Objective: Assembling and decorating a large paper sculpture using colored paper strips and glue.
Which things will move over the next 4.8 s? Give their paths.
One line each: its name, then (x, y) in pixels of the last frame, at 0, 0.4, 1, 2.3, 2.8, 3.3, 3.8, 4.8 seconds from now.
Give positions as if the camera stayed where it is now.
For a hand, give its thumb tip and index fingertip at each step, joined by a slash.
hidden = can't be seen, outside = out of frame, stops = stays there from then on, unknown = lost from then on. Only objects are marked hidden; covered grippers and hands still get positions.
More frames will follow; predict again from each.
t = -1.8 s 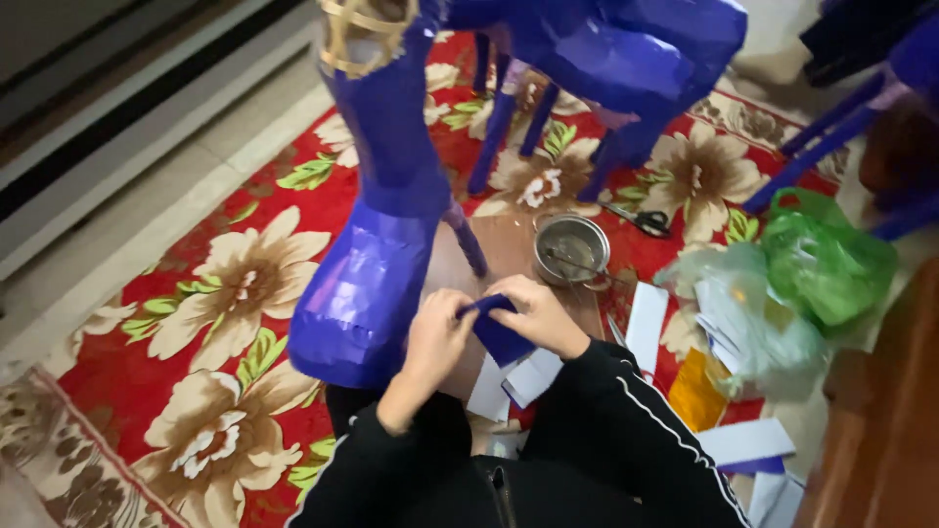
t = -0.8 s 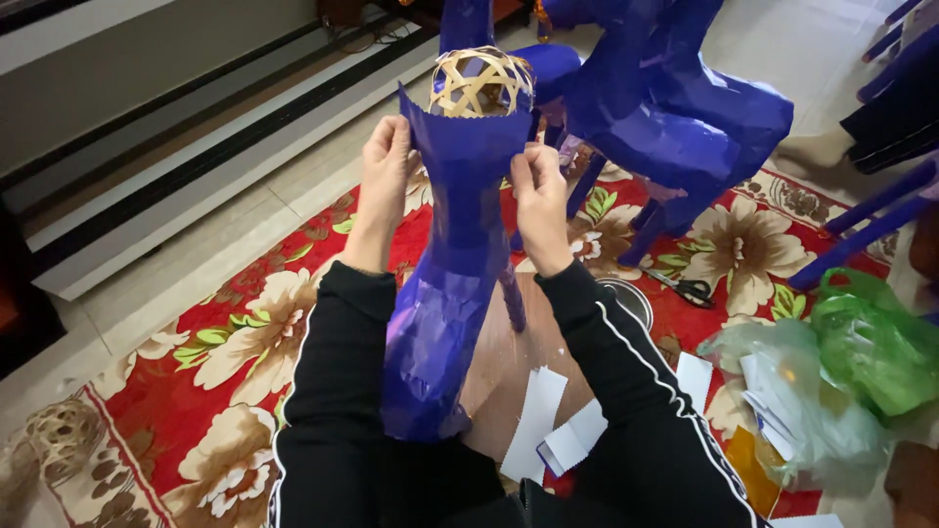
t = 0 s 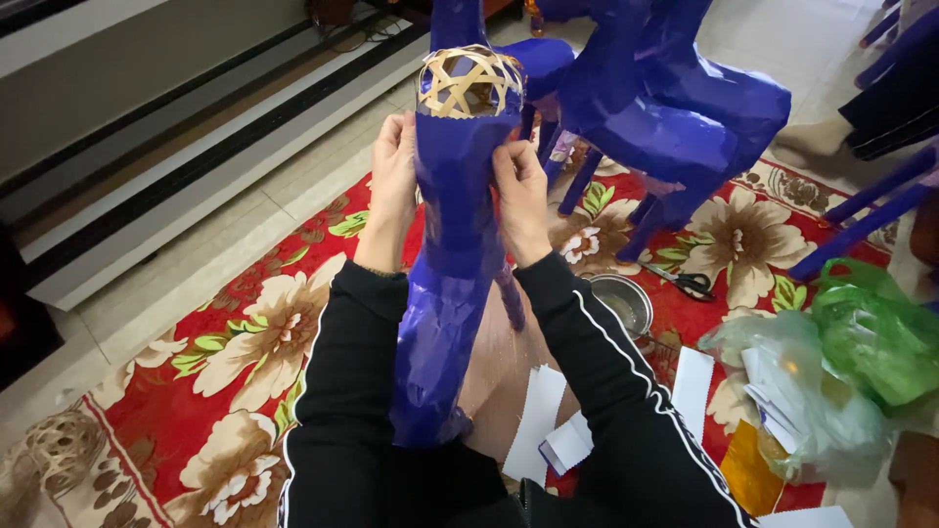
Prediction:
purple paper strip with white back: (464, 145) (460, 147) (457, 115) hidden hidden hidden hidden hidden
purple paper strip with white back: (534, 422) (534, 422) (534, 422) (534, 422) (534, 422) (575, 325) (554, 324) (522, 321)
thin glue brush stick: (613, 306) (613, 306) (613, 306) (613, 306) (613, 306) (620, 297) (604, 330) (531, 355)
left hand: (408, 110)/(420, 133) (408, 116)/(418, 128) (383, 107)/(418, 105) (410, 245)/(438, 241) (520, 440)/(504, 428) (516, 433)/(505, 425) (507, 420)/(500, 411) (513, 410)/(507, 404)
right hand: (500, 147)/(494, 162) (495, 149)/(495, 161) (516, 130)/(521, 118) (527, 358)/(521, 350) (561, 400)/(562, 399) (622, 339)/(619, 327) (599, 364)/(600, 353) (560, 393)/(545, 375)

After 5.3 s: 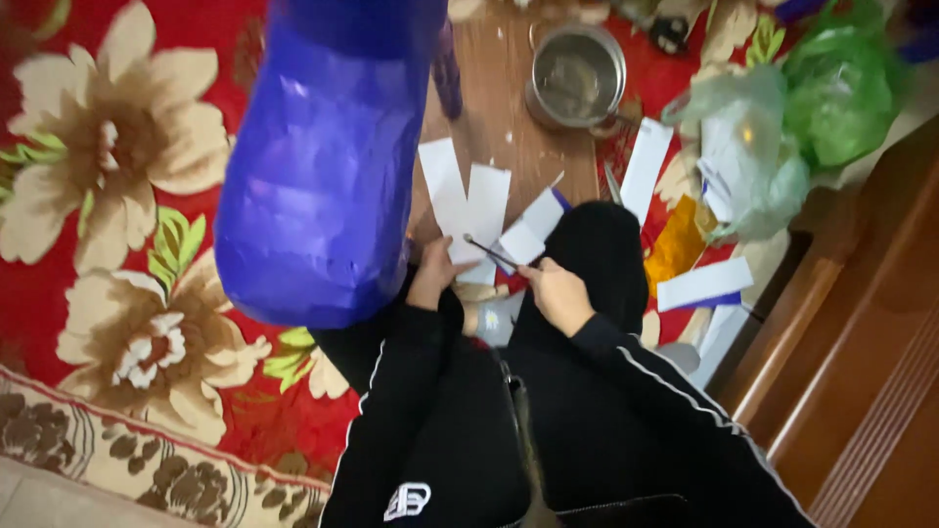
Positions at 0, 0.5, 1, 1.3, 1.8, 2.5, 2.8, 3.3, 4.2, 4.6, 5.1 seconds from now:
purple paper strip with white back: (449, 199) (452, 197) (453, 207) (452, 207) (454, 208) (444, 217) (460, 260) (474, 274) outside outside outside
thin glue brush stick: (496, 254) (487, 279) (463, 180) (456, 176) (455, 183) (505, 150) (587, 134) (664, 231) hidden hidden hidden
left hand: (452, 232)/(453, 234) (454, 222)/(448, 231) (456, 232)/(455, 238) (456, 229)/(450, 236) (452, 251)/(438, 241) (437, 277)/(448, 260) (464, 264)/(459, 259) (490, 239)/(477, 232) unknown
right hand: (529, 280)/(519, 277) (532, 304)/(517, 294) (492, 212)/(481, 195) (489, 212)/(475, 192) (483, 214)/(468, 196) (521, 196)/(522, 183) (577, 174)/(573, 146) (514, 175)/(476, 178) outside outside outside

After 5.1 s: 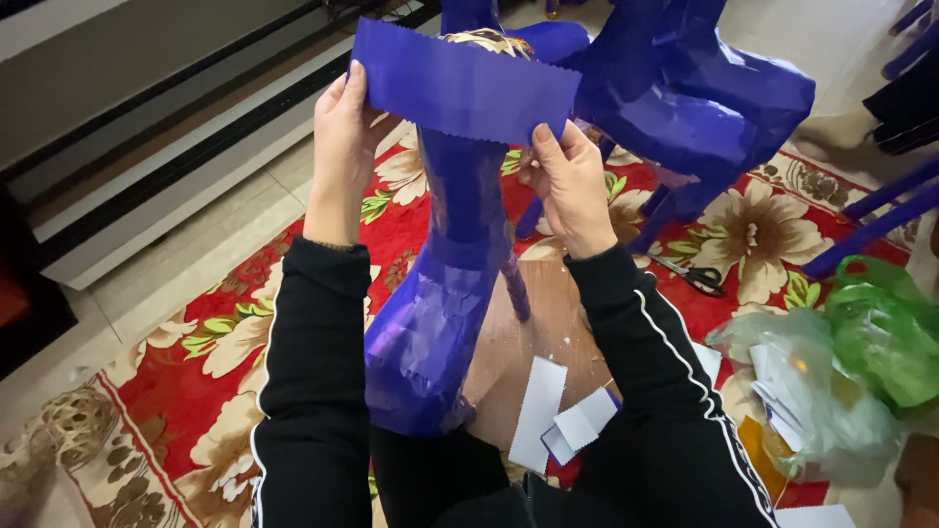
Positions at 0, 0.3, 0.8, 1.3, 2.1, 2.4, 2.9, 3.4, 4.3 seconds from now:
purple paper strip with white back: (462, 88) (474, 92) (470, 100) (464, 98) (464, 101) (470, 110) (466, 114) (459, 125) (462, 105)
left hand: (357, 67)/(382, 73) (380, 70)/(404, 79) (406, 78)/(426, 88) (403, 80)/(425, 91) (383, 86)/(402, 106) (419, 89)/(423, 102) (422, 93)/(429, 103) (422, 101)/(429, 102) (384, 75)/(437, 85)
right hand: (541, 131)/(531, 130) (533, 129)/(520, 116) (527, 127)/(518, 136) (518, 130)/(512, 138) (522, 130)/(520, 140) (515, 128)/(513, 139) (508, 126)/(504, 138) (500, 134)/(492, 140) (535, 107)/(540, 88)

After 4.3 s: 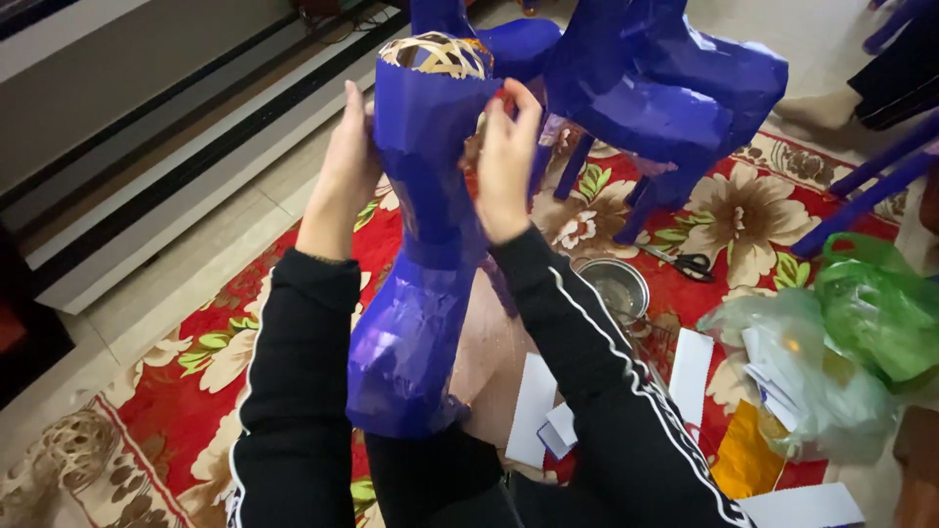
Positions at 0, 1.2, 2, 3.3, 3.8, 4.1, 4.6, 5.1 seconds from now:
purple paper horse sculpture with bamboo frame: (433, 257) (428, 249) (429, 255) (496, 214) (470, 245) (460, 244) (431, 251) (431, 251)
purple paper strip with white back: (531, 411) (531, 411) (531, 411) (531, 411) (531, 411) (531, 411) (531, 411) (540, 389)
left hand: (347, 85)/(404, 91) (367, 118)/(407, 114) (312, 175)/(349, 164) (459, 360)/(439, 328) (459, 359)/(443, 342) (449, 360)/(436, 343) (446, 387)/(432, 384) (505, 419)/(496, 437)
right hand: (499, 107)/(504, 88) (443, 156)/(462, 122) (510, 178)/(491, 170) (471, 309)/(492, 280) (512, 351)/(512, 339) (515, 336)/(522, 300) (526, 405)/(530, 393) (524, 454)/(524, 451)

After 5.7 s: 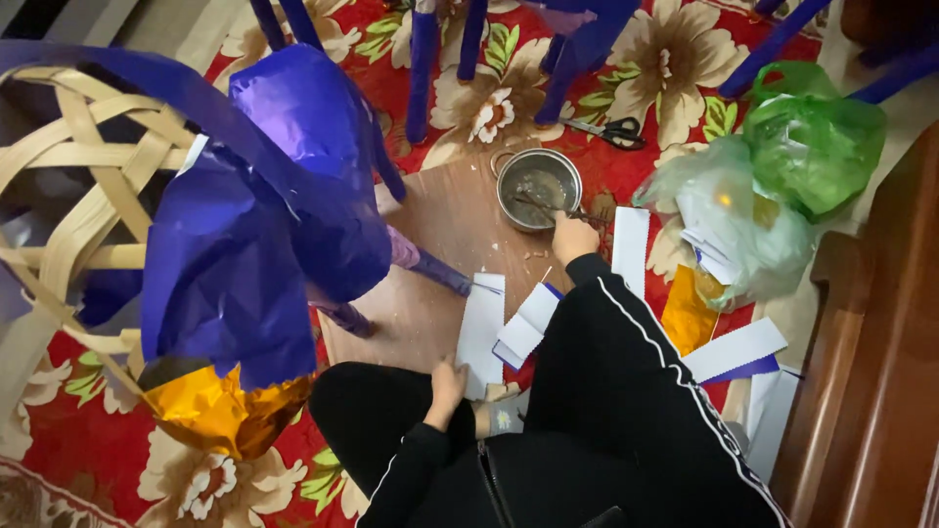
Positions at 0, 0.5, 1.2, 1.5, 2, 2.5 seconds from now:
purple paper strip with white back: (480, 334) (469, 340) (428, 323) (429, 319) (433, 329) (424, 331)
thin glue brush stick: (543, 205) (530, 244) (517, 264) (520, 251) (509, 305) hidden
left hand: (467, 365)/(456, 352) (446, 367)/(445, 352) (425, 337)/(426, 335) (431, 330)/(428, 329) (441, 340)/(428, 329) (438, 343)/(427, 334)
right hand: (559, 231)/(561, 222) (537, 266)/(538, 253) (524, 252)/(522, 245) (522, 247)/(521, 244) (538, 303)/(528, 305) (449, 310)/(439, 306)

